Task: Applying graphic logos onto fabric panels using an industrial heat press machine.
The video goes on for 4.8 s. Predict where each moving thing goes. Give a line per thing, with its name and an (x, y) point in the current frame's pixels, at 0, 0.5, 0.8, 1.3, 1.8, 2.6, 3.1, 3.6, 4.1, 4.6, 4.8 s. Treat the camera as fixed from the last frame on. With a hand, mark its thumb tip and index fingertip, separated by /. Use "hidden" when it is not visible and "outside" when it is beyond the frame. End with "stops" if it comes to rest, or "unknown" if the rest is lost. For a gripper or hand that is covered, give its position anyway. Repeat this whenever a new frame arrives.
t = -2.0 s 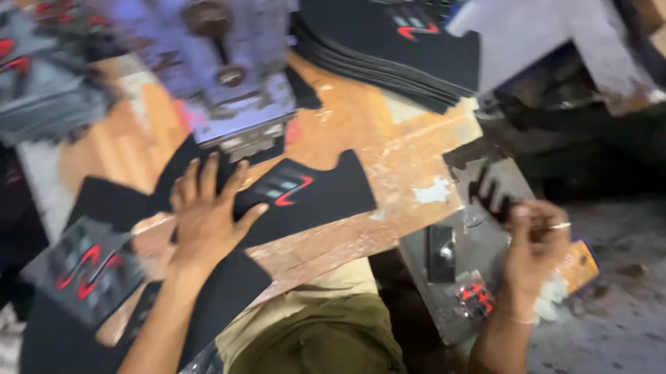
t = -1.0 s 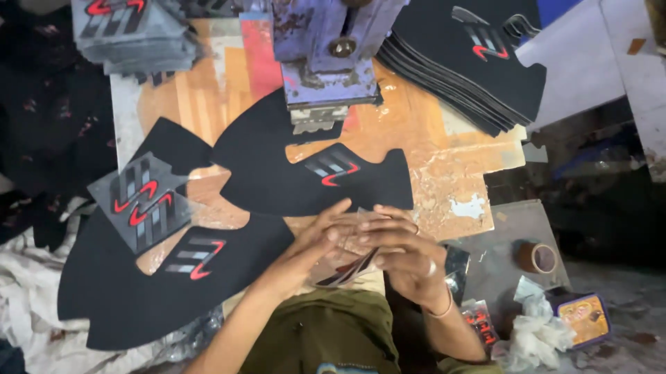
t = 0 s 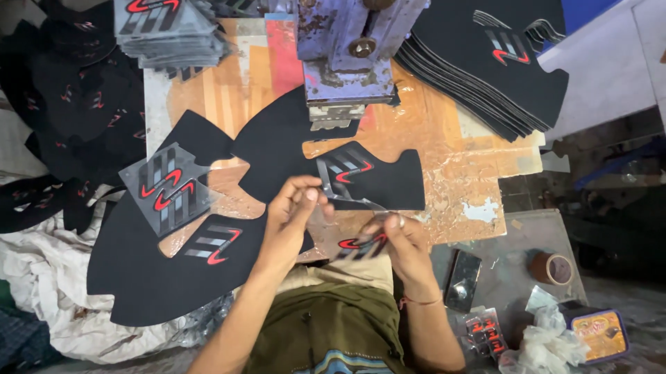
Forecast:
black fabric shoe panel: (140, 255) (140, 255) (140, 255) (140, 255) (140, 255) (140, 255) (140, 255) (140, 255) (138, 285) (219, 267) (227, 275)
clear transfer film with two logos: (166, 190) (166, 190) (166, 190) (166, 190) (166, 190) (166, 190) (166, 190) (166, 190) (150, 219) (245, 200) (240, 223)
clear transfer film with one logo: (356, 231) (352, 232) (378, 239) (389, 245) (286, 147) (311, 116) (309, 117) (309, 115) (305, 123) stops
left hand: (317, 195)/(324, 188) (318, 192)/(331, 184) (337, 216)/(347, 195) (304, 163)/(286, 127) (307, 171)/(302, 141) (315, 173)/(302, 128) (314, 171)/(303, 126) (316, 171)/(305, 127) (137, 210)/(118, 193) (235, 180)/(223, 167) (243, 236)/(237, 236)
right hand: (391, 221)/(370, 233) (377, 250)/(376, 224) (414, 246)/(412, 235) (418, 250)/(415, 235) (323, 154)/(318, 141) (361, 127)/(364, 119) (358, 128)/(362, 116) (357, 127)/(362, 115) (395, 212)/(396, 204) (280, 164)/(258, 141) (274, 171)/(260, 141)

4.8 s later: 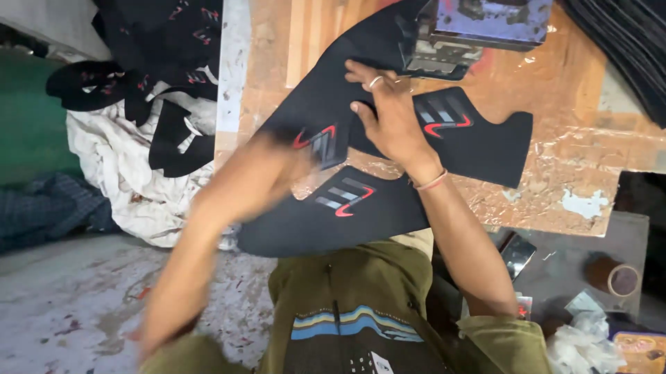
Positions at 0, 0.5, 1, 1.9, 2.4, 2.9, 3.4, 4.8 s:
black fabric shoe panel: (286, 208) (277, 178) hidden hidden hidden hidden hidden hidden
black fabric shoe panel: (390, 104) (390, 104) (390, 104) (377, 91) (237, 158) (204, 154) stops
black fabric shoe panel: hidden hidden hidden outside outside outside (385, 158) (381, 103)
clear transfer film with two logos: (307, 156) (384, 212) (530, 134) (573, 166) (589, 183) (589, 183) (589, 183) (370, 77)
clear transfer film with one logo: (408, 47) hidden hidden (409, 44) (266, 93) (243, 97) stops
left hand: (307, 170)/(300, 168) (365, 214)/(366, 186) unknown
right hand: (354, 104)/(350, 63) (406, 224)/(410, 193) (557, 160)/(581, 142) (540, 158)/(542, 156) outside outside (468, 149)/(496, 103) (416, 100)/(408, 82)

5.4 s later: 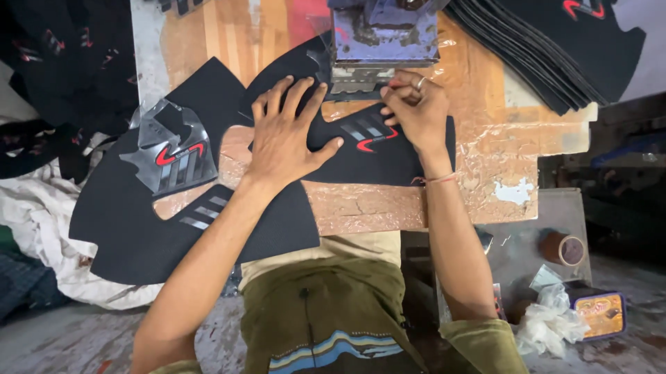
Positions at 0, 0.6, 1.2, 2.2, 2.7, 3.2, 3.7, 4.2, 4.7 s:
black fabric shoe panel: (133, 213) (133, 213) (213, 251) (225, 216) (69, 162) hidden hidden hidden hidden
black fabric shoe panel: (314, 130) (314, 130) (314, 130) (314, 130) (314, 130) (314, 130) (314, 130) (306, 133) (177, 206)
black fabric shoe panel: (557, 26) (557, 26) (557, 26) (557, 26) (557, 26) (557, 26) (557, 26) (554, 3) outside
clear transfer film with two logos: (328, 68) (324, 66) (320, 73) (320, 73) (320, 73) (320, 73) (320, 73) (325, 75) (184, 135)
clear transfer film with one logo: (172, 149) (172, 149) (241, 200) (261, 370) (286, 305) hidden hidden hidden hidden
clear transfer film with two logos: hidden hidden hidden hidden hidden outside (346, 177) (533, 162) (533, 162)
left hand: (338, 144)/(321, 88) (332, 147)/(319, 91) (227, 181)/(206, 147) (264, 138)/(266, 136) outside outside (338, 226)/(357, 201) (320, 60)/(306, 43) (214, 151)/(151, 105)
right hand: (384, 91)/(391, 77) (387, 94)/(390, 83) (307, 213)/(309, 166) outside (292, 324)/(290, 317) (371, 198)/(373, 189) (382, 197)/(378, 178) (556, 64)/(592, 29) outside

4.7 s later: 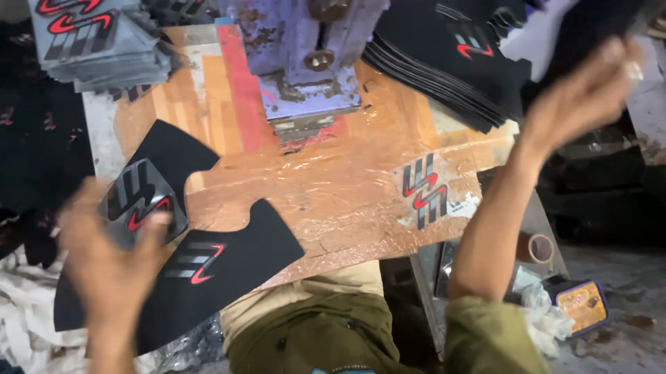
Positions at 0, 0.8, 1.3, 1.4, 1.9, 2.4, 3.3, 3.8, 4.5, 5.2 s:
black fabric shoe panel: (140, 275) (104, 286) (104, 286) (104, 286) (104, 286) (104, 286) (104, 286) (104, 286) (105, 335) (220, 273)
black fabric shoe panel: (588, 36) (263, 198) (265, 180) stops
clear transfer film with two logos: (140, 206) (132, 211) (132, 211) (132, 211) (132, 211) (132, 211) (132, 211) (132, 211) (99, 270) (265, 298)
clear transfer film with two logos: (425, 191) (425, 191) (425, 191) (425, 191) (365, 192) (301, 141) (305, 142) (303, 141) (295, 140) (295, 140)
left hand: (168, 217)/(101, 185) (273, 148)/(252, 114) (290, 149)/(251, 99) (288, 148)/(256, 106) (292, 191)/(281, 152) (293, 187)/(265, 137) (294, 188)/(271, 142) (294, 188)/(270, 141) (93, 244)/(65, 214) (232, 185)/(231, 189)
right hand: (609, 42)/(598, 45) (336, 159)/(341, 117) (348, 137)/(358, 106) (361, 151)/(379, 129) (417, 212)/(413, 199) (333, 131)/(333, 126) (332, 134)/(332, 123) (330, 135)/(331, 126) (382, 222)/(381, 208) (289, 320)/(275, 312)

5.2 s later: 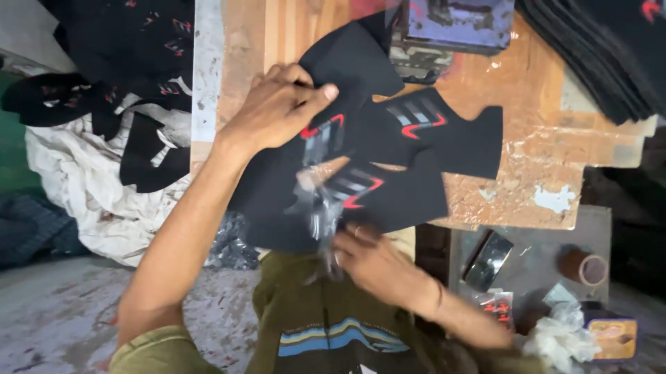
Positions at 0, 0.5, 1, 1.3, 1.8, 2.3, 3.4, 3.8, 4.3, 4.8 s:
black fabric shoe panel: (286, 187) (101, 116) hidden hidden hidden hidden hidden hidden hidden hidden
black fabric shoe panel: (375, 119) (375, 119) (375, 119) (375, 119) (375, 119) (355, 109) (186, 167) stops
black fabric shoe panel: (619, 42) (619, 42) (619, 42) (619, 42) (619, 42) outside (379, 169) (365, 96) (377, 105) (377, 105)
clear transfer film with two logos: (398, 70) (398, 70) (398, 70) (398, 70) (402, 72) (405, 74) (240, 106) stops
clear transfer film with two logos: hidden hidden hidden outside (398, 153) (547, 168) (547, 168) (547, 168) (564, 173) (448, 133)
left hand: (330, 97)/(321, 104) (63, 108)/(41, 101) unknown
right hand: (343, 251)/(331, 239) (409, 223)/(407, 209) (439, 177)/(444, 172) (436, 173)/(441, 168) (436, 176)/(424, 159) (641, 83)/outside (465, 188)/(473, 176) (442, 80)/(466, 53) (502, 132)/(533, 116) (492, 172)/(485, 164)

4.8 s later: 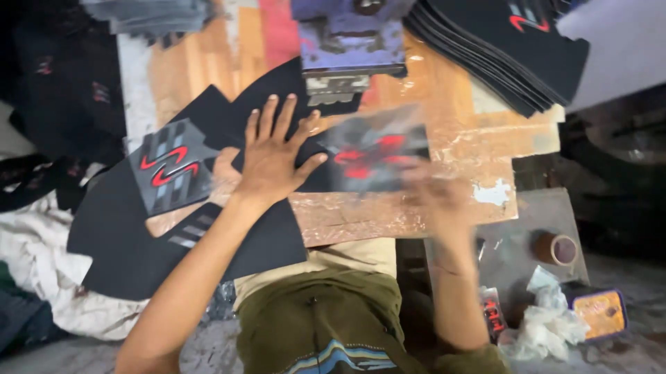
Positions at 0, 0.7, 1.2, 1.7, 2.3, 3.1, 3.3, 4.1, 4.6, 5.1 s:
black fabric shoe panel: (127, 234) (127, 234) (127, 234) (127, 234) (134, 296) (217, 244) (213, 248) (148, 260) hidden hidden
black fabric shoe panel: (302, 140) (302, 140) (302, 140) (302, 140) (302, 140) (302, 140) (302, 140) (302, 140) (302, 140) (298, 157)
clear transfer film with two logos: (172, 166) (172, 166) (172, 166) (172, 166) (142, 230) (203, 281) (221, 319) (450, 131) (503, 148) (503, 148)
clear transfer film with two logos: (375, 154) (337, 105) (338, 106) (336, 105) (334, 109) (334, 109) (334, 109) (334, 109) (334, 109) (328, 114)
left hand: (322, 157)/(314, 112) (322, 154)/(303, 104) (324, 154)/(305, 103) (324, 154)/(305, 103) (122, 213)/(104, 195) (225, 318)/(221, 321) (253, 309)/(246, 307) (148, 217)/(127, 190) (189, 116)/(150, 71) (296, 91)/(285, 68)
right hand: (422, 182)/(415, 175) (370, 103)/(370, 90) (370, 102)/(369, 91) (370, 102)/(368, 91) (396, 206)/(400, 200) (293, 143)/(264, 122) (280, 164)/(264, 141) (474, 147)/(481, 135) (480, 134)/(502, 103) (466, 152)/(466, 154)

